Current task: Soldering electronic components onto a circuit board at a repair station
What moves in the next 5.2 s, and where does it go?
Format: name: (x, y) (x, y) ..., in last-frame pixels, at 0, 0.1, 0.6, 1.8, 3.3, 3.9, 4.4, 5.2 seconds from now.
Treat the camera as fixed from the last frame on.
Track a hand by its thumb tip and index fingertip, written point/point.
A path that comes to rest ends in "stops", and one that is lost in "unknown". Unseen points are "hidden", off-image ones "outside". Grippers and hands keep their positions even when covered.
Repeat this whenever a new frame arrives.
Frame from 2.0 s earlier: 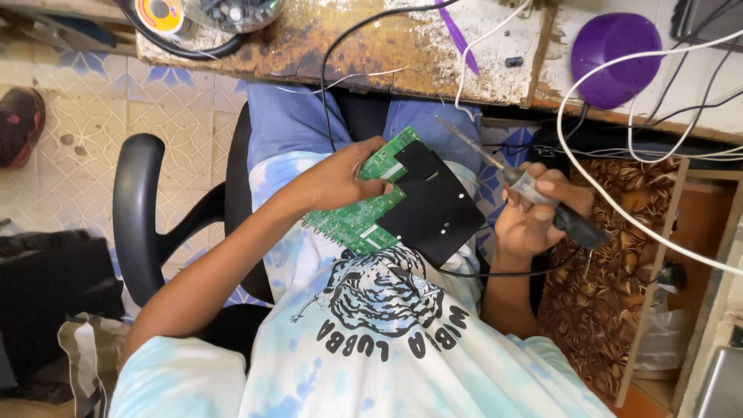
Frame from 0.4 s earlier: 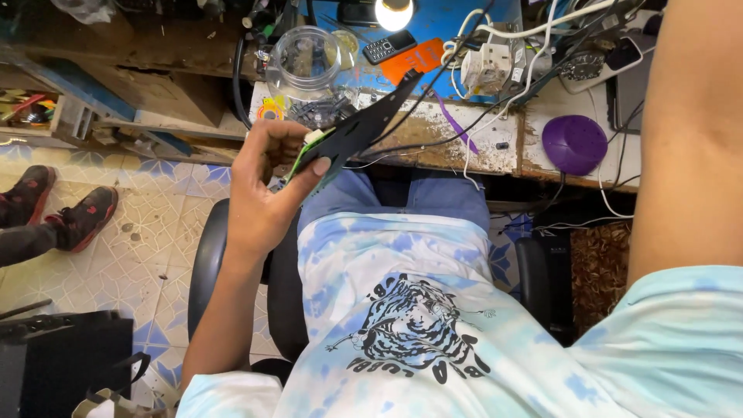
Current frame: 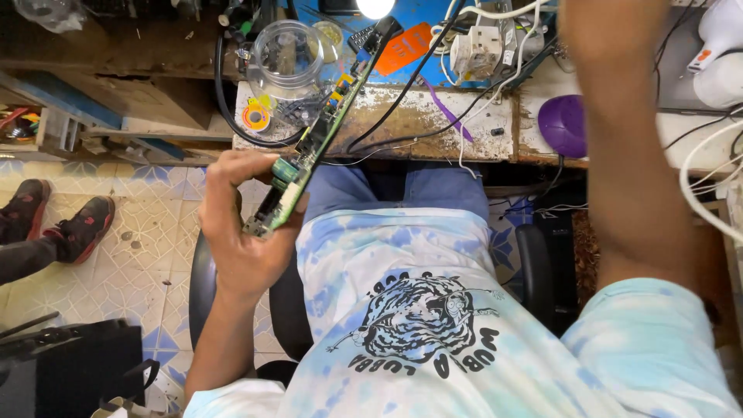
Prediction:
green circuit board with black insulating sheet: (319, 137) (336, 141) (404, 154) (408, 151) (407, 152) (414, 144) (420, 135) (436, 117)
left hand: (303, 190)/(272, 156) (320, 210)/(295, 174) (437, 244)/(438, 201) (307, 170)/(329, 160) (281, 163)/(296, 131) (355, 176)/(352, 146) (350, 171)/(345, 133) outside/(329, 305)

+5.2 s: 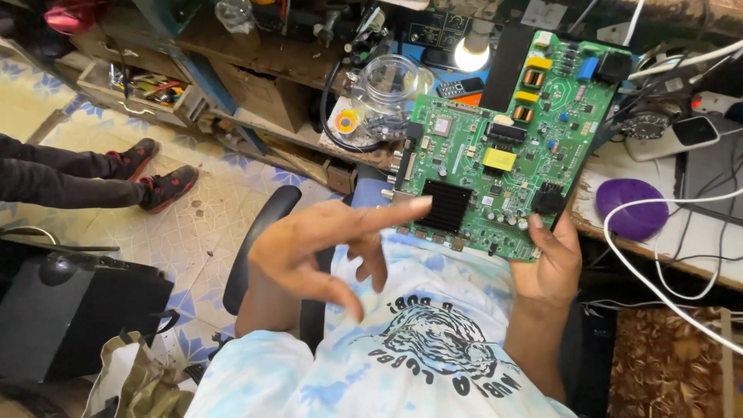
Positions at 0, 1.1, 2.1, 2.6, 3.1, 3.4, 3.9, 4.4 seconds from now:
green circuit board with black insulating sheet: (502, 151) (480, 171) (479, 171) (472, 169) (468, 178) (465, 177) (480, 187) (478, 190)
left hand: (342, 321)/(392, 214) (435, 172)/(423, 131) (427, 169)/(405, 125) (423, 159)/(407, 112) (468, 225)/(464, 161) (475, 263)/(495, 203) (460, 242)/(484, 189) (464, 205)/(469, 171)
right hand: (532, 221)/(543, 182) (538, 225)/(533, 202) (548, 235)/(538, 216) (527, 218)/(520, 194) (523, 215)/(506, 200) (513, 214)/(492, 197) (527, 226)/(491, 193) (512, 216)/(498, 186)

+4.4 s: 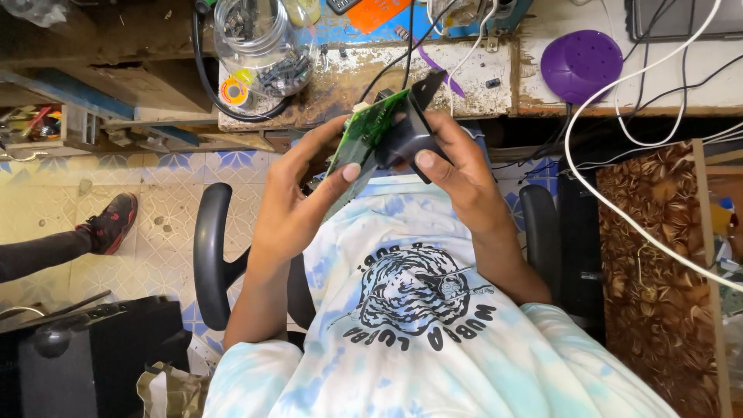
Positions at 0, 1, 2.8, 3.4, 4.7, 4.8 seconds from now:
green circuit board with black insulating sheet: (371, 137) (343, 196) (363, 203) stops
soldering iron: hidden hidden hidden (613, 64) (473, 181) (474, 182)
left hand: (355, 167)/(353, 118) (359, 194)/(342, 180) (379, 194)/(368, 165) (379, 201)/(373, 147) (385, 198)/(377, 171) (386, 199)/(375, 174)
right hand: (419, 156)/(401, 118) (369, 220)/(384, 251) unknown

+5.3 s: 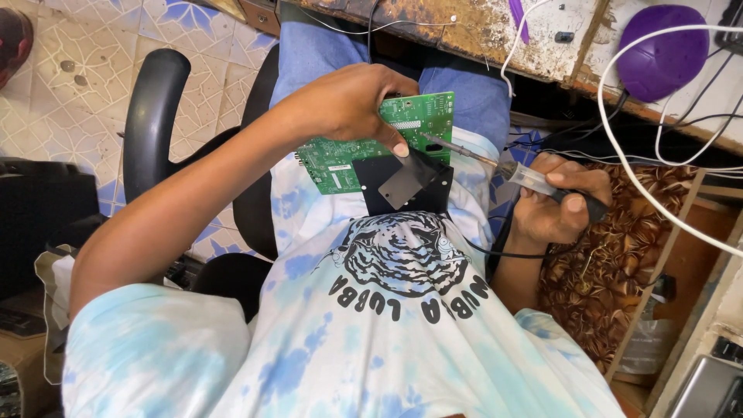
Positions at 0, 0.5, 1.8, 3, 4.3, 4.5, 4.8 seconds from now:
right hand: (573, 194)/(555, 183) (563, 191)/(548, 181) (549, 204)/(541, 188) (550, 195)/(540, 184) stops

